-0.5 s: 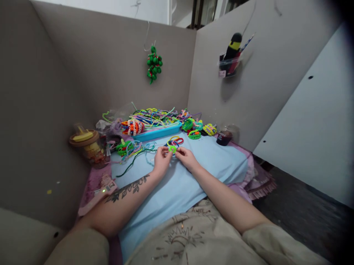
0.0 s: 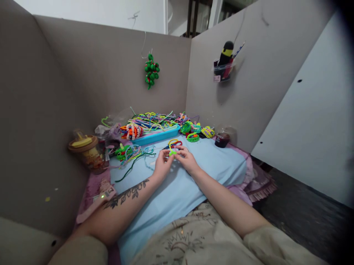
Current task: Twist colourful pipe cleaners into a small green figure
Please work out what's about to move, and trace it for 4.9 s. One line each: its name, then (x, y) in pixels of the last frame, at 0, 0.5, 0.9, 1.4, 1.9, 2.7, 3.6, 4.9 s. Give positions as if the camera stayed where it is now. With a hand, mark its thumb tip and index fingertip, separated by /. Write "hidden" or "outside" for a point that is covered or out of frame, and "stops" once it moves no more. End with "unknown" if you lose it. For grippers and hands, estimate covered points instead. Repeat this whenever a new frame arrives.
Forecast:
small green and blue pipe cleaner figure: (173, 153) (172, 154) (167, 150) (164, 150) (165, 151) (164, 149) (162, 150) (169, 153)
lime green pipe cleaner: hidden hidden hidden hidden (167, 108) (171, 112) (173, 151) (175, 154)
left hand: (173, 156)/(171, 153) (172, 154)/(170, 153) (170, 154)/(167, 153) (168, 154)/(166, 153) (169, 154)/(166, 153) (168, 153)/(165, 152) (168, 153)/(160, 150) (167, 151)/(165, 150)
right hand: (174, 155)/(174, 156) (174, 155)/(174, 154) (176, 134)/(175, 134) (164, 128)/(161, 128) (170, 117)/(170, 117) (181, 110)/(177, 110) (182, 149)/(176, 148) (176, 154)/(174, 153)

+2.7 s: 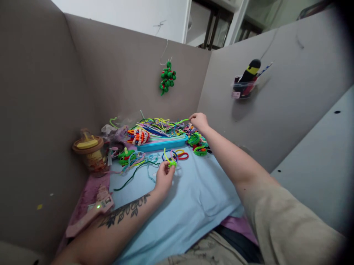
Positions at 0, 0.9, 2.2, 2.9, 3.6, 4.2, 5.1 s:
small green and blue pipe cleaner figure: (171, 161) (169, 162) (176, 167) (177, 167) (178, 168) (178, 169) (176, 166)
lime green pipe cleaner: (182, 121) (180, 164) (182, 168) (184, 169) (196, 168) (199, 171) (198, 171)
left hand: (175, 166)/(172, 165) (175, 167)/(167, 161) (175, 165)/(172, 162) (177, 169)/(175, 163) (179, 170)/(176, 165) (181, 171)/(177, 167) (178, 171)/(174, 165)
right hand: (193, 121)/(189, 120) (190, 163)/(183, 162) (184, 168)/(181, 167) (185, 169)/(182, 169) (184, 169)/(181, 170) (183, 169)/(181, 171) (181, 171)/(180, 167)

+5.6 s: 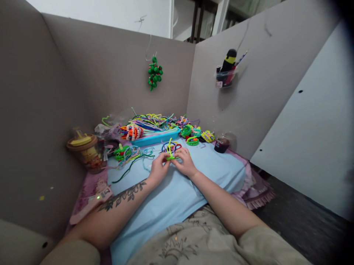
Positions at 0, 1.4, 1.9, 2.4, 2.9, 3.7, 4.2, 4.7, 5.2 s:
small green and blue pipe cleaner figure: (170, 155) (169, 155) (172, 154) (169, 156) (170, 157) (165, 154) (162, 153) (165, 154) (170, 158)
lime green pipe cleaner: (171, 146) (171, 147) (176, 151) (173, 155) (173, 157) (176, 150) (175, 150) (177, 151) (176, 158)
left hand: (169, 161)/(170, 158) (169, 158)/(167, 151) (168, 157)/(163, 150) (167, 156)/(167, 151) (172, 161)/(170, 153) (167, 157)/(164, 150) (164, 155)/(161, 149) (166, 156)/(163, 150) (171, 159)/(168, 153)
right hand: (172, 160)/(173, 158) (174, 158)/(173, 156) (176, 154)/(174, 156) (173, 157)/(172, 157) (175, 158)/(173, 157) (182, 152)/(180, 147) (182, 153)/(180, 151) (184, 150)/(184, 148) (180, 153)/(179, 152)

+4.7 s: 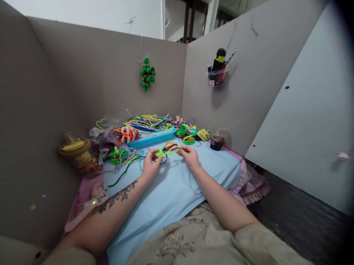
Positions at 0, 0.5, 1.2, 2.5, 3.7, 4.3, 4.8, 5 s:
small green and blue pipe cleaner figure: (160, 155) (166, 158) (170, 154) (173, 149) (168, 159) (167, 158) stops
lime green pipe cleaner: (173, 151) (172, 159) (171, 145) (186, 175) (185, 182) (187, 176) (182, 172) (184, 160)
right hand: (179, 150)/(180, 148) (176, 153)/(175, 152) (172, 155)/(173, 153) (180, 150)/(177, 151) (172, 160)/(168, 160) (176, 157)/(172, 155) (172, 161)/(167, 161) (173, 159)/(170, 159)

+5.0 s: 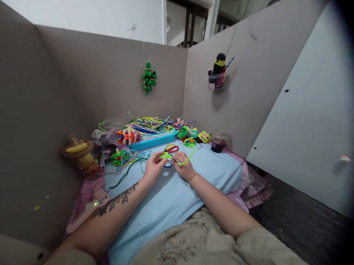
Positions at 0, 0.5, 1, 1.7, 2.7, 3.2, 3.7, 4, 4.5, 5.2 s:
lime green pipe cleaner: (185, 162) (187, 171) (188, 160) (184, 154) (189, 155) (185, 156) (180, 153) (177, 149) (175, 151) (171, 159)
left hand: (168, 159)/(164, 153) (169, 161)/(166, 155) (170, 162)/(169, 157) (169, 164)/(169, 160) (169, 161)/(168, 155) (167, 159)/(167, 156) (163, 156)/(160, 151) stops
right hand: (174, 161)/(171, 161) (172, 163)/(168, 163) (176, 156)/(176, 158) (173, 159)/(174, 159) (175, 155)/(174, 160) (174, 155)/(172, 161) (181, 154)/(177, 161) (187, 149)/(185, 151) (179, 154)/(178, 153) (173, 164)/(168, 165)

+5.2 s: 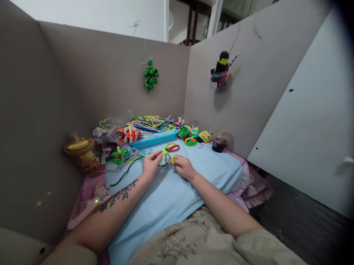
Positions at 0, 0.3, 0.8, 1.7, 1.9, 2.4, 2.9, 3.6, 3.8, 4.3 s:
small green and blue pipe cleaner figure: (164, 155) (167, 156) (165, 156) (165, 157) (169, 155) (174, 155) (177, 151) (169, 160) (165, 156) (160, 152)
lime green pipe cleaner: (172, 158) (173, 156) (171, 155) (166, 164) (169, 149) (172, 152) (175, 164) (170, 171) (167, 166) (162, 166)
left hand: (163, 155)/(162, 151) (166, 156)/(165, 151) (165, 158)/(160, 155) (165, 156)/(161, 154) (169, 160)/(168, 156) (169, 162)/(171, 163) (169, 163)/(169, 157) (171, 161)/(168, 152) (167, 157)/(164, 150) (161, 153)/(159, 152)
right hand: (173, 163)/(168, 164) (172, 159)/(170, 158) (172, 162)/(171, 160) (170, 162)/(168, 158) (175, 158)/(173, 156) (180, 155)/(176, 151) (181, 155)/(177, 154) (176, 160)/(170, 158) (174, 159)/(173, 156) (167, 152)/(166, 151)

